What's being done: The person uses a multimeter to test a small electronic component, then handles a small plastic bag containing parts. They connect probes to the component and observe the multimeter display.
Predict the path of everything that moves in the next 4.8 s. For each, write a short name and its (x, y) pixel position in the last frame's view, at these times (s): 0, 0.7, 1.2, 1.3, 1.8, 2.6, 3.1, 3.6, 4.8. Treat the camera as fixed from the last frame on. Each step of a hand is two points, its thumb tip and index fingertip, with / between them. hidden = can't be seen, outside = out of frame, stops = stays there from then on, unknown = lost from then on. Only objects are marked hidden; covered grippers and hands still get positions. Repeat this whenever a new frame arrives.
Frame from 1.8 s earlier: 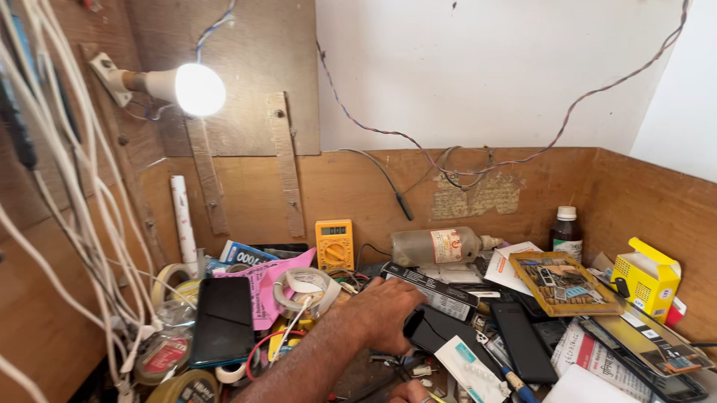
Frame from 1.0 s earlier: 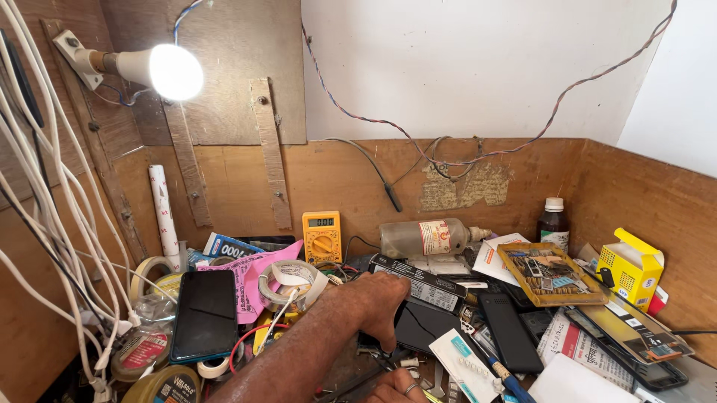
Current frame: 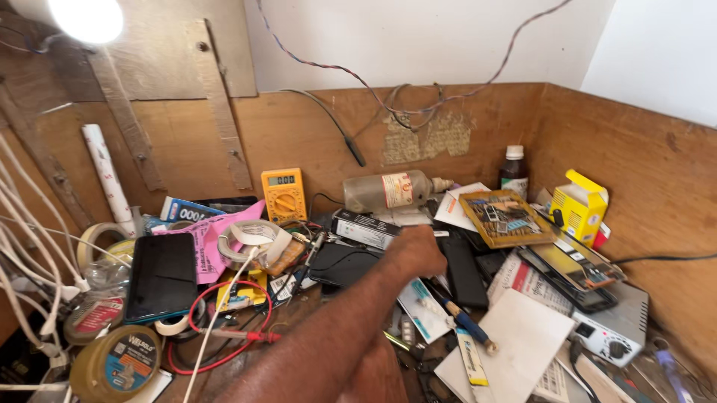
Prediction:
small clear plastic parts bag: hidden (395, 228) (326, 296) (325, 310) (337, 328) (324, 344) (342, 324) (343, 322) (336, 312)
left hand: (434, 260)/(426, 251) (369, 216)/(365, 217) (301, 276)/(301, 276) (304, 284)/(303, 284) (318, 302)/(318, 303) (314, 314)/(311, 316) (311, 300)/(309, 299) (359, 330)/(335, 297) (330, 357)/(285, 289)
right hand: (321, 361)/(323, 333) (323, 336)/(328, 329) (366, 295)/(364, 289) (365, 297)/(358, 295) (358, 303)/(352, 308) (351, 305)/(346, 322) (358, 301)/(350, 316) (360, 305)/(353, 310) (367, 299)/(357, 307)

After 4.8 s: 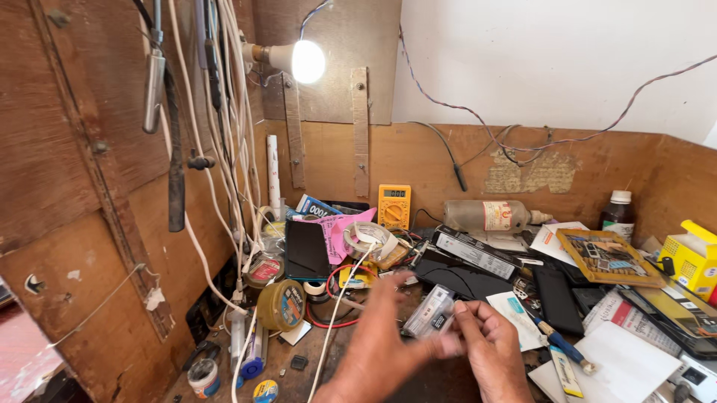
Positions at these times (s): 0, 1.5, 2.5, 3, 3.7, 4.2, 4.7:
small clear plastic parts bag: (430, 312) (404, 321) (410, 330) (412, 333) (392, 331) (388, 338) (393, 333)
left hand: (440, 335)/(407, 276) (390, 309)/(392, 287) (409, 331)/(406, 312) (404, 337)/(400, 326) (376, 321)/(382, 316) (372, 326)/(378, 322) (385, 326)/(381, 322)
right hand: (460, 305)/(449, 312) (438, 325)/(428, 320) (427, 314)/(426, 318) (431, 314)/(430, 321) (435, 327)/(439, 327) (423, 338)/(435, 337) (432, 320)/(444, 320)

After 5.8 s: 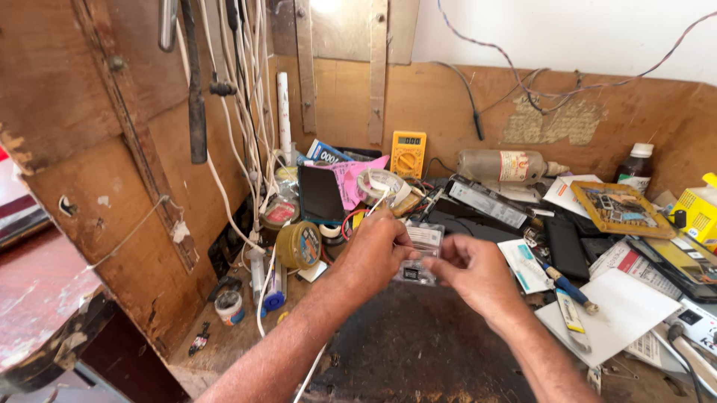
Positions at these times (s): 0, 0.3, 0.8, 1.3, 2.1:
small clear plastic parts bag: (419, 254) (429, 251) (430, 264) (434, 268) (464, 268)
left hand: (414, 253)/(404, 248) (420, 237)/(407, 220) (416, 243)/(422, 245) (433, 244)/(430, 244) (451, 255)/(448, 238)
right hand: (423, 260)/(433, 266) (446, 246)/(448, 245) (453, 260)/(435, 254) (437, 254)/(437, 261) (522, 262)/(517, 256)

